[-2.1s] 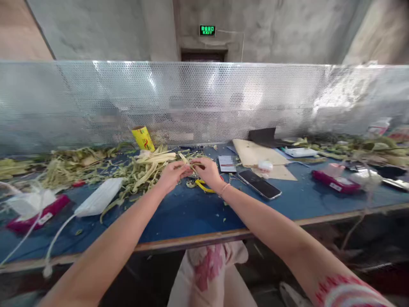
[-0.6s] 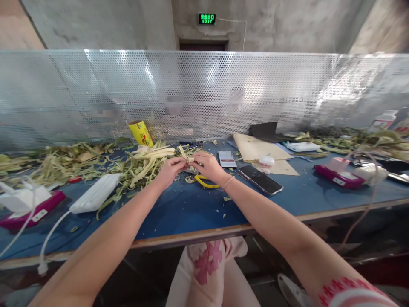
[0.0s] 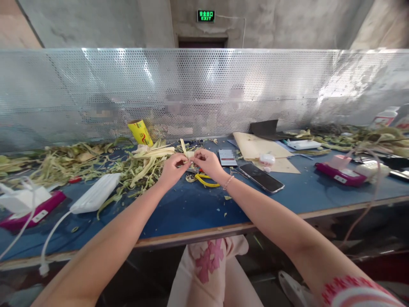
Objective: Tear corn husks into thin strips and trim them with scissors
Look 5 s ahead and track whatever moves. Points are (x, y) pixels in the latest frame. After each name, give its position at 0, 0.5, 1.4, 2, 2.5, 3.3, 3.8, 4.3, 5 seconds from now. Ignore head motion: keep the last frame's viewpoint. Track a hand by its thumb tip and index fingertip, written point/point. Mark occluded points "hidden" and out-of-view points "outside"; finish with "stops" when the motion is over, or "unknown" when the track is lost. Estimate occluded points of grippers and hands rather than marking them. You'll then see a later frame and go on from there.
left hand: (190, 163)/(189, 165) (186, 159)/(182, 163) (194, 166)/(192, 169) (183, 155)/(182, 162) (184, 157)/(183, 164) (194, 161)/(190, 166) stops

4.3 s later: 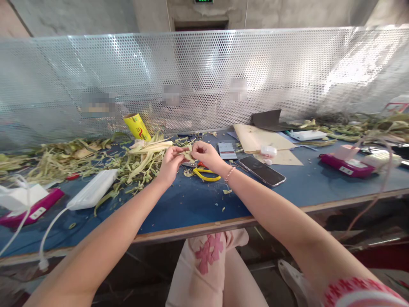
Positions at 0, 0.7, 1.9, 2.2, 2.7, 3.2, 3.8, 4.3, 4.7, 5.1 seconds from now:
small pale green corn husk piece: (188, 153) (188, 154) (180, 155) (179, 154) (179, 156) (179, 159) (180, 155) (178, 154) (179, 155) (183, 154)
left hand: (185, 155)/(182, 152) (187, 154)/(184, 152) (173, 149)/(172, 152) (172, 149)/(172, 152) (173, 151)/(173, 153) (177, 153)/(175, 155) (175, 151)/(174, 154) unknown
right hand: (191, 154)/(197, 156) (187, 155)/(195, 156) (185, 159)/(183, 153) (183, 159)/(182, 153) (185, 160)/(182, 155) (184, 159)/(183, 160) (185, 158)/(183, 162) (190, 157)/(189, 159) (185, 152)/(187, 153) (187, 149)/(192, 158)

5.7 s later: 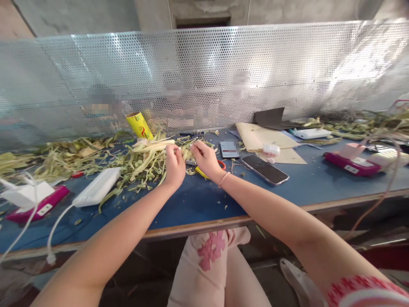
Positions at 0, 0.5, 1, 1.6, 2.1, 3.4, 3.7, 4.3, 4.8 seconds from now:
small pale green corn husk piece: (186, 153) (186, 153) (182, 153) (190, 152) (194, 148) (186, 154) (183, 154) (188, 151) (189, 151)
left hand: (181, 148)/(178, 150) (181, 147)/(179, 152) (173, 146)/(172, 151) (186, 145)/(185, 152) (195, 153)/(191, 154) (186, 146)/(183, 155) (179, 144)/(177, 152) (184, 145)/(180, 150) (183, 146)/(180, 152)
right hand: (192, 147)/(194, 155) (191, 147)/(191, 154) (188, 149)/(187, 154) (194, 145)/(194, 149) (198, 140)/(199, 146) (187, 150)/(191, 156) (186, 150)/(189, 157) (192, 144)/(196, 150) (193, 142)/(195, 147)

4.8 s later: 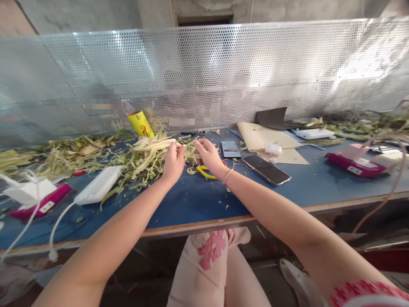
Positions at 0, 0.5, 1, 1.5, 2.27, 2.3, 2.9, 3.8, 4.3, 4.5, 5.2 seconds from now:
left hand: (183, 145)/(180, 151) (190, 149)/(187, 158) (196, 154)/(192, 158) (195, 152)/(193, 155) (184, 148)/(182, 156) (184, 148)/(182, 156) (184, 145)/(181, 153) (184, 142)/(182, 155) unknown
right hand: (193, 141)/(195, 147) (192, 144)/(199, 151) (196, 142)/(203, 149) (197, 141)/(204, 147) (188, 149)/(195, 154) (188, 149)/(195, 155) (189, 146)/(197, 154) (193, 144)/(199, 151) (191, 146)/(196, 152) (190, 146)/(196, 153) (186, 148)/(193, 156)

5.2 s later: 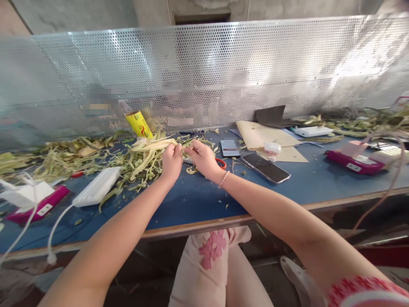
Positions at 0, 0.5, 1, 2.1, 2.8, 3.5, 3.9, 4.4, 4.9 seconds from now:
small pale green corn husk piece: (183, 149) (188, 148) (188, 148) (194, 155) (194, 156) (188, 153) (187, 153) (189, 152) (188, 147)
left hand: (181, 144)/(179, 153) (187, 148)/(182, 156) (185, 145)/(183, 153) (196, 156)/(191, 159) (193, 155)/(189, 159) (190, 152)/(184, 156) stops
right hand: (185, 148)/(193, 155) (192, 144)/(200, 151) (192, 143)/(196, 148) (190, 147)/(198, 152) (195, 144)/(195, 144) (191, 158)/(184, 150) (189, 157)/(187, 155) (187, 150)/(197, 157) (187, 149)/(192, 149)

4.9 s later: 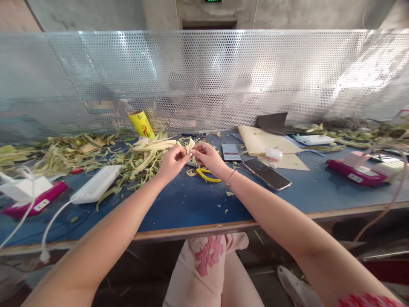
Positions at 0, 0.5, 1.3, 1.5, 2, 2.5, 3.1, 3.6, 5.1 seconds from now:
small pale green corn husk piece: (190, 149) (190, 152) (194, 155) (193, 156) (194, 156) (194, 156) (193, 155) (191, 158) (192, 151)
left hand: (192, 155)/(184, 160) (193, 154)/(189, 159) (196, 157)/(193, 161) (196, 156)/(195, 160) (198, 156)/(194, 161) (194, 154)/(192, 160) (192, 155)/(191, 158) (189, 156)/(189, 154) (191, 154)/(187, 151)

